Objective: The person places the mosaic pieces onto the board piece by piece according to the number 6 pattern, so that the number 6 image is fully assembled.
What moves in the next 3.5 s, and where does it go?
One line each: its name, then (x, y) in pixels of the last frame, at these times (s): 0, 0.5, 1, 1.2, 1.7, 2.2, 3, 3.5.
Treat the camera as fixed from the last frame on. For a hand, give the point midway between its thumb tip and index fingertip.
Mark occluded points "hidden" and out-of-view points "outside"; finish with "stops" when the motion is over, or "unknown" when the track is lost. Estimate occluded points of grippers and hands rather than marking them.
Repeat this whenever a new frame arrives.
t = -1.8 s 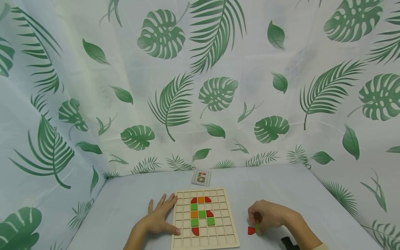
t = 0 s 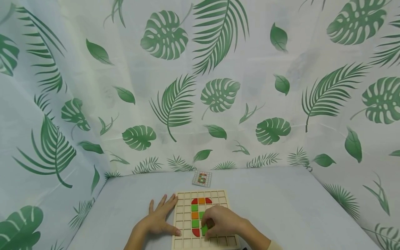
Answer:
right hand: (209, 232) (209, 234) (209, 234) (209, 234) (210, 233) (227, 214) (256, 230) unknown

